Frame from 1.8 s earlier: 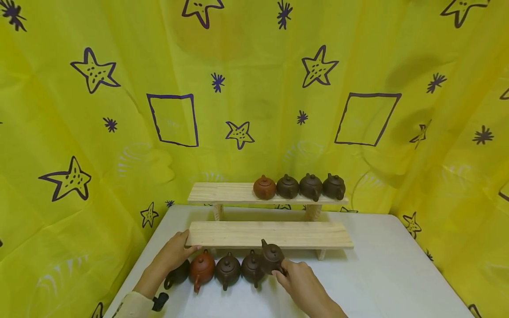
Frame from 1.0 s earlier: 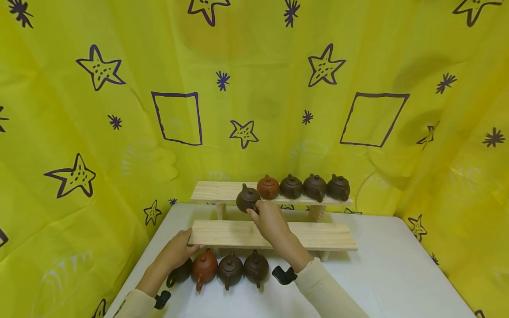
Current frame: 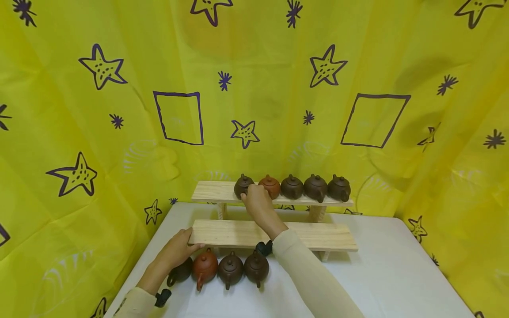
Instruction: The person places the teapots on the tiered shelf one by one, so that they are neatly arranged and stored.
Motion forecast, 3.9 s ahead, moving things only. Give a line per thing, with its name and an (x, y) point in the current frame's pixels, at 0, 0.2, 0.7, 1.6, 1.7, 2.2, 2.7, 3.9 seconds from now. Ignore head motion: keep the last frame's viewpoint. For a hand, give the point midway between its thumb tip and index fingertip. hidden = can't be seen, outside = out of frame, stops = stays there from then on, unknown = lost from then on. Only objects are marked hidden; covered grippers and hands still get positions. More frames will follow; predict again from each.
right hand: (247, 198) (247, 196) (246, 194) (257, 216) (260, 225) (263, 283) (268, 290) (264, 287)

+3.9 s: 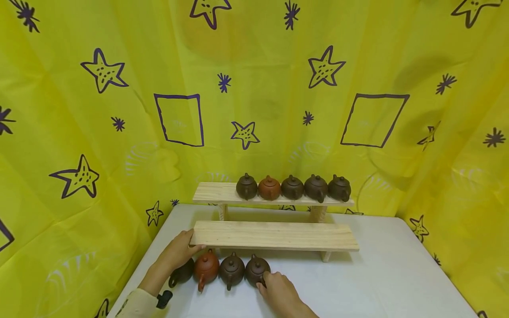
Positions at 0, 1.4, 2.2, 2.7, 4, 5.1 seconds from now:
dark brown clay teapot: (257, 271) (234, 217) (221, 194) (220, 191) (224, 189) (224, 189)
right hand: (265, 287) (244, 233) (225, 205) (222, 202) (224, 202) (243, 284)

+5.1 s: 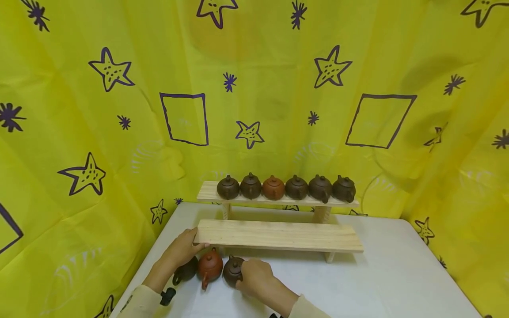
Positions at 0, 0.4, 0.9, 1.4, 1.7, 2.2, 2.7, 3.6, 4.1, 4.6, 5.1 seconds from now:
dark brown clay teapot: (235, 271) (235, 273) (238, 276) (254, 283) (265, 293) (274, 300) (302, 261) (327, 234) stops
right hand: (246, 283) (247, 286) (250, 289) (266, 300) (279, 307) (293, 316) (318, 281) (338, 249) (336, 248) (334, 259) (306, 278)

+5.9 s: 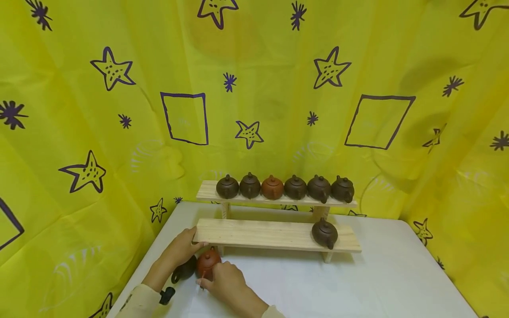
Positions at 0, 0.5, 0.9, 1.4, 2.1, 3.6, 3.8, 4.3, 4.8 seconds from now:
red clay teapot: (208, 263) (209, 265) (210, 267) (211, 271) (230, 280) (288, 228) stops
right hand: (210, 285) (220, 286) (218, 283) (221, 286) (243, 297) (295, 242) (296, 243) (296, 244) (284, 275)

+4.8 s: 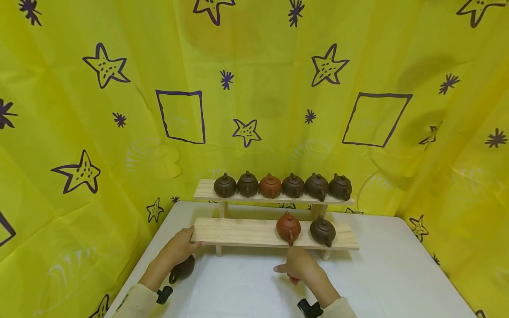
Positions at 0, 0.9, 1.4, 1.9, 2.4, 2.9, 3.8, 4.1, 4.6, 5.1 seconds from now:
dark brown clay teapot: (184, 267) (184, 267) (182, 266) (183, 264) (186, 276) (186, 276) (210, 282) (222, 262) (245, 229) (250, 227)
right hand: (283, 274) (186, 283) (179, 280) (191, 272) (194, 288) (195, 288) (220, 296) (232, 277) (252, 242) (255, 239)

